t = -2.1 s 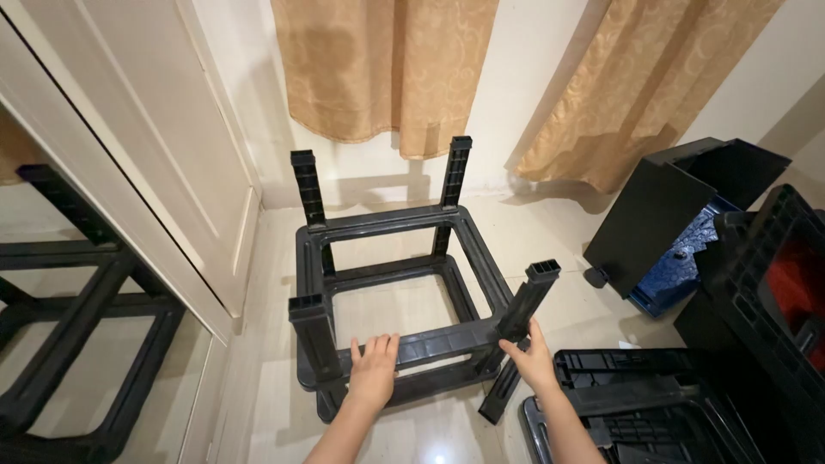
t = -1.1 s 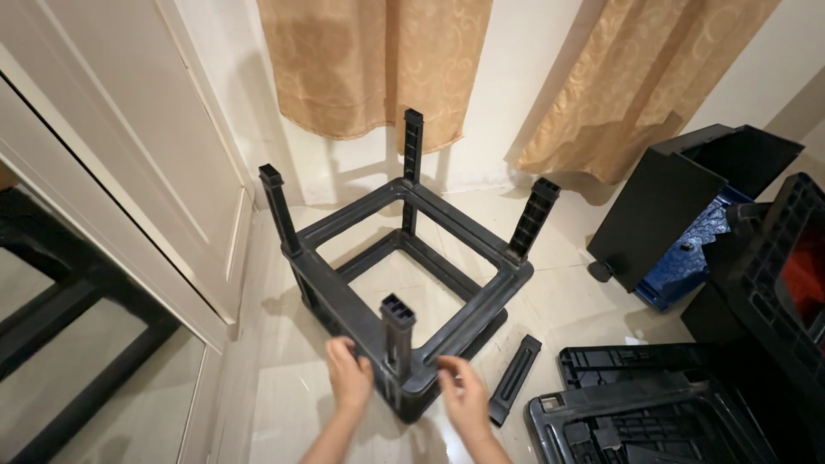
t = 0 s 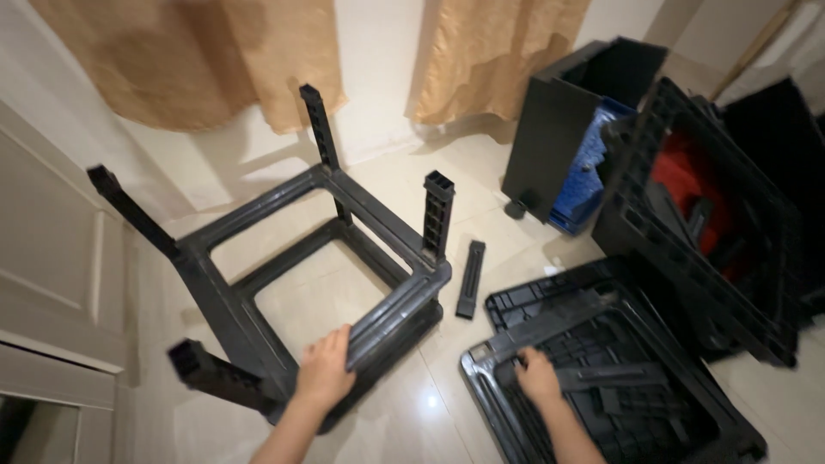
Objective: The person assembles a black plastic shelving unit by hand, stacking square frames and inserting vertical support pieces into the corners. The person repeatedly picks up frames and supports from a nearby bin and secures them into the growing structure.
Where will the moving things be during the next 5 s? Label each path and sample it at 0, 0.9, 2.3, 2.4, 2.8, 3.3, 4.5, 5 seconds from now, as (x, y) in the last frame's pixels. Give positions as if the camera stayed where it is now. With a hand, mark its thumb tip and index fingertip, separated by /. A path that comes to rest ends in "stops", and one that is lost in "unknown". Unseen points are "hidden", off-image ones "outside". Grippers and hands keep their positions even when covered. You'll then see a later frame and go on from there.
black plastic shelving unit: (316, 290) (317, 270) (317, 270) (317, 270) (317, 270) (307, 284) (310, 313) (310, 313)
black square plastic frame: (709, 217) (676, 201) (496, 65) (493, 25) outside outside (232, 235) (234, 241)
left hand: (351, 369)/(346, 319) (601, 199)/(555, 184) (252, 161)/(245, 143) (230, 181)/(198, 166) (243, 320)/(167, 302) (228, 353)/(211, 338) (95, 372)/(129, 352) (109, 384)/(133, 364)
right hand: (515, 363)/(519, 349) (708, 325)/(746, 341) (611, 198)/(595, 189) (571, 192)/(571, 175) (484, 169)/(500, 143) (444, 178)/(464, 140) (366, 266)/(319, 265) (369, 278)/(323, 276)

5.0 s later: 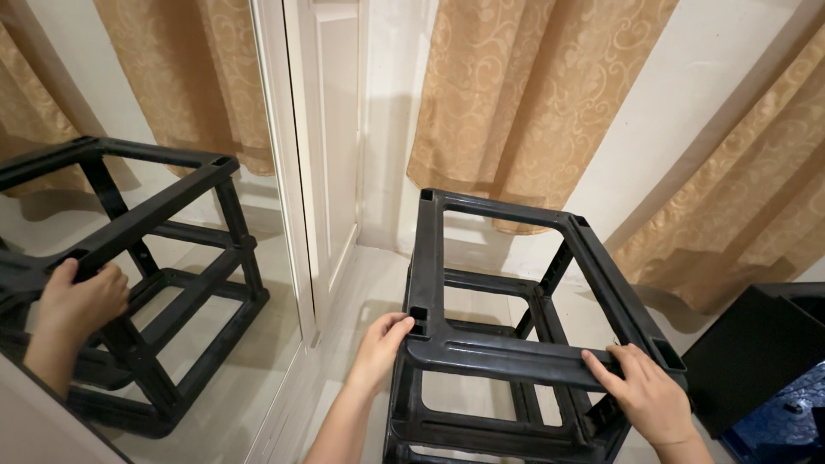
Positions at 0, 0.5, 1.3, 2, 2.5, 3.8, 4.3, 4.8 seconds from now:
black plastic shelving unit: (496, 367) (496, 367) (496, 367) (496, 367) (496, 367) (496, 367) (524, 361) (523, 360)
black square plastic frame: (516, 284) (519, 279) (556, 286) (564, 296) (559, 288) (548, 280) stops
left hand: (407, 320)/(414, 318) (400, 315)/(418, 321) (425, 289)/(440, 294) (438, 302)/(442, 306) (433, 291)/(433, 301) (653, 430)/(677, 365) (636, 394)/(669, 357) (642, 397)/(674, 360)
right hand: (618, 372)/(587, 347) (682, 332)/(680, 321) (697, 388)/(681, 384) (713, 400)/(692, 408) (710, 388)/(688, 399) (646, 422)/(654, 396) (645, 417)/(655, 391) (651, 416)/(661, 386)

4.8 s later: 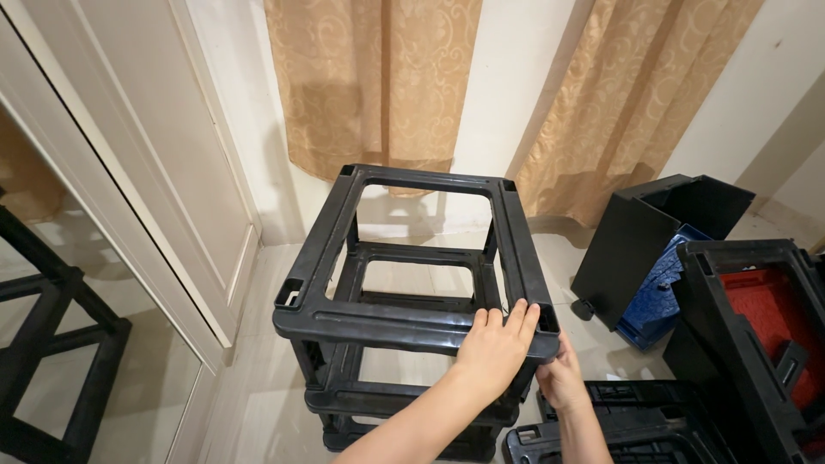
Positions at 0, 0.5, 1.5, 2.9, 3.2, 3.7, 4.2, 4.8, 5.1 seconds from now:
black plastic shelving unit: (418, 335) (420, 336) (421, 333) (398, 348) (401, 354) (406, 370) (410, 375) (420, 378) (420, 377)
black square plastic frame: (421, 251) (422, 253) (425, 252) (415, 265) (421, 255) (433, 274) (431, 288) (442, 295) (443, 296)
left hand: (513, 345)/(532, 302) (510, 346)/(531, 302) (513, 347)/(534, 303) (310, 277)/(302, 283) (324, 280)/(324, 291) (378, 325)/(376, 322) (394, 327)/(380, 316) (411, 321)/(402, 318) (414, 330)/(400, 325)
right hand: (537, 350)/(543, 318) (526, 340)/(539, 328) (523, 334)/(535, 331) (534, 365)/(536, 320) (554, 352)/(548, 299) (445, 423)/(450, 400) (397, 392)/(420, 368) (414, 411)/(423, 389) (419, 407)/(427, 386)

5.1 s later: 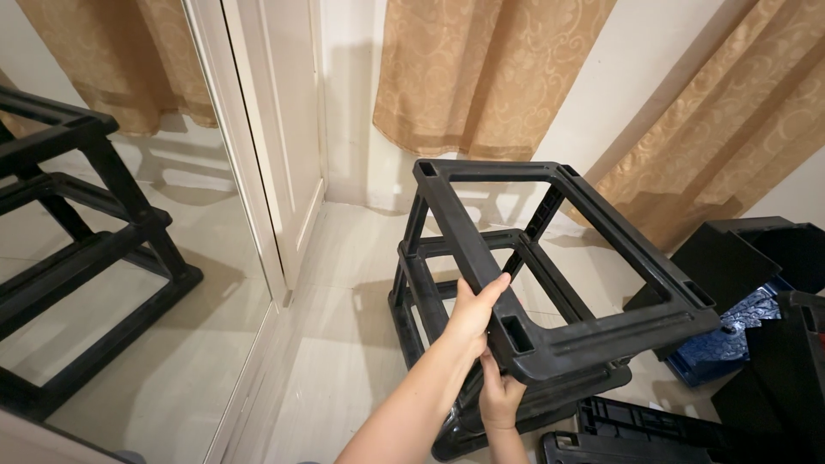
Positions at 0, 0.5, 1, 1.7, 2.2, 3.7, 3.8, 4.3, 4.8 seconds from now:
black plastic shelving unit: (505, 320) (505, 319) (504, 323) (500, 301) (495, 293) (485, 287) (486, 289) (491, 300) (477, 292)
black square plastic frame: (538, 256) (535, 257) (527, 261) (543, 233) (535, 238) (526, 233) (524, 233) (533, 238) (502, 225)
left hand: (507, 279)/(488, 276) (501, 290)/(480, 279) (493, 293)/(472, 275) (560, 307)/(519, 280) (422, 246)/(415, 220) (424, 278)/(420, 250) (408, 263)/(418, 245) (422, 253)/(432, 258) (479, 307)/(482, 301)
right hand: (486, 352)/(496, 337) (481, 357)/(496, 340) (525, 362)/(523, 343) (654, 323)/(635, 316) (569, 270)/(590, 245) (469, 276)/(451, 244) (467, 280)/(450, 246) (474, 279)/(456, 247) (529, 310)/(517, 273)

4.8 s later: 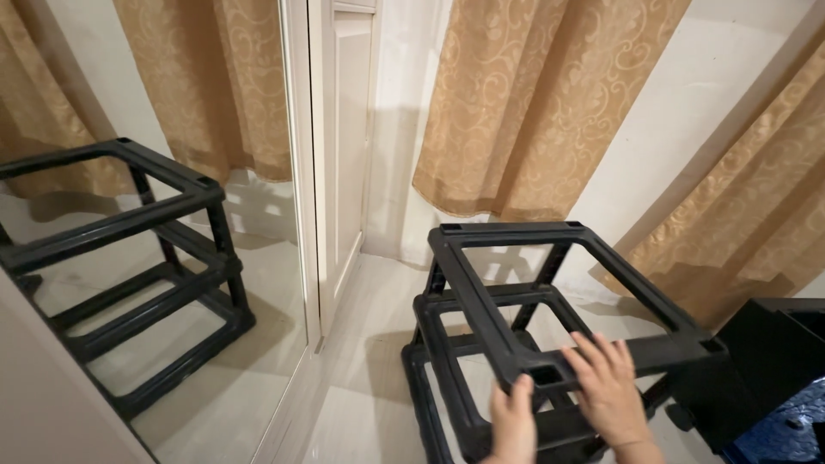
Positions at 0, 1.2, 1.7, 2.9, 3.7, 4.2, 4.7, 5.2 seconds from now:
black plastic shelving unit: (522, 361) (539, 366) (534, 356) (524, 356) (526, 356) (524, 368) (517, 365) (524, 360)
black square plastic frame: (548, 294) (582, 308) (563, 292) (552, 295) (556, 292) (559, 305) (552, 301) (555, 293)
left hand: (524, 377)/(525, 371) (463, 268)/(466, 274) (444, 292)/(449, 294) (445, 286)/(444, 295) (443, 288)/(430, 298) (441, 268)/(440, 296) (439, 281)/(443, 296) (462, 291)/(429, 267)
right hand: (577, 386)/(566, 345) (699, 402)/(699, 390) (697, 371)/(685, 357) (687, 359)/(664, 372) (690, 354)/(665, 376) (693, 359)/(676, 369) (682, 363)/(665, 373) (694, 362)/(661, 363)

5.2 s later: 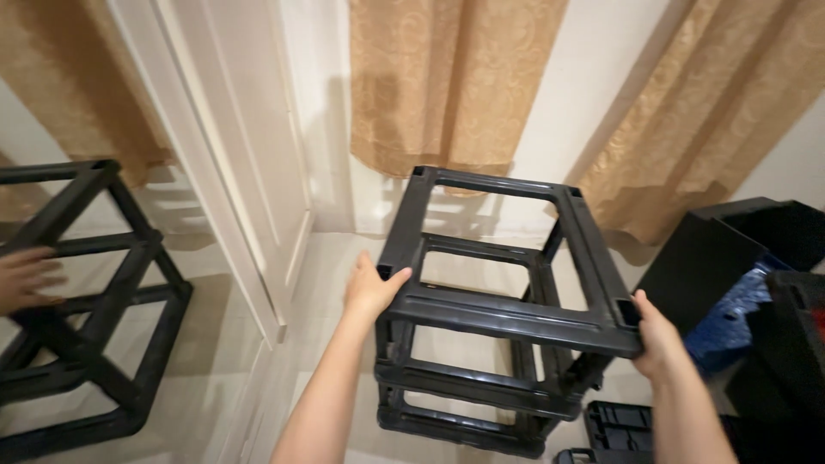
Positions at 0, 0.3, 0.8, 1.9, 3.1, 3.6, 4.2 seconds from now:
black plastic shelving unit: (482, 326) (483, 318) (486, 317) (495, 314) (482, 325) (480, 325) (479, 308)
black square plastic frame: (503, 251) (494, 240) (498, 245) (501, 245) (493, 254) (496, 252) (500, 229)
left hand: (407, 272)/(368, 252) (547, 318)/(545, 270) (593, 335)/(618, 306) (590, 335)/(614, 308) (562, 354)/(576, 302) (382, 359)/(364, 331) (382, 328)/(380, 323)
right hand: (642, 291)/(614, 297) (623, 336)/(618, 298) (592, 325)/(600, 313) (589, 318)/(594, 312) (578, 353)/(585, 337) (572, 397)/(580, 378) (575, 367)/(578, 355)

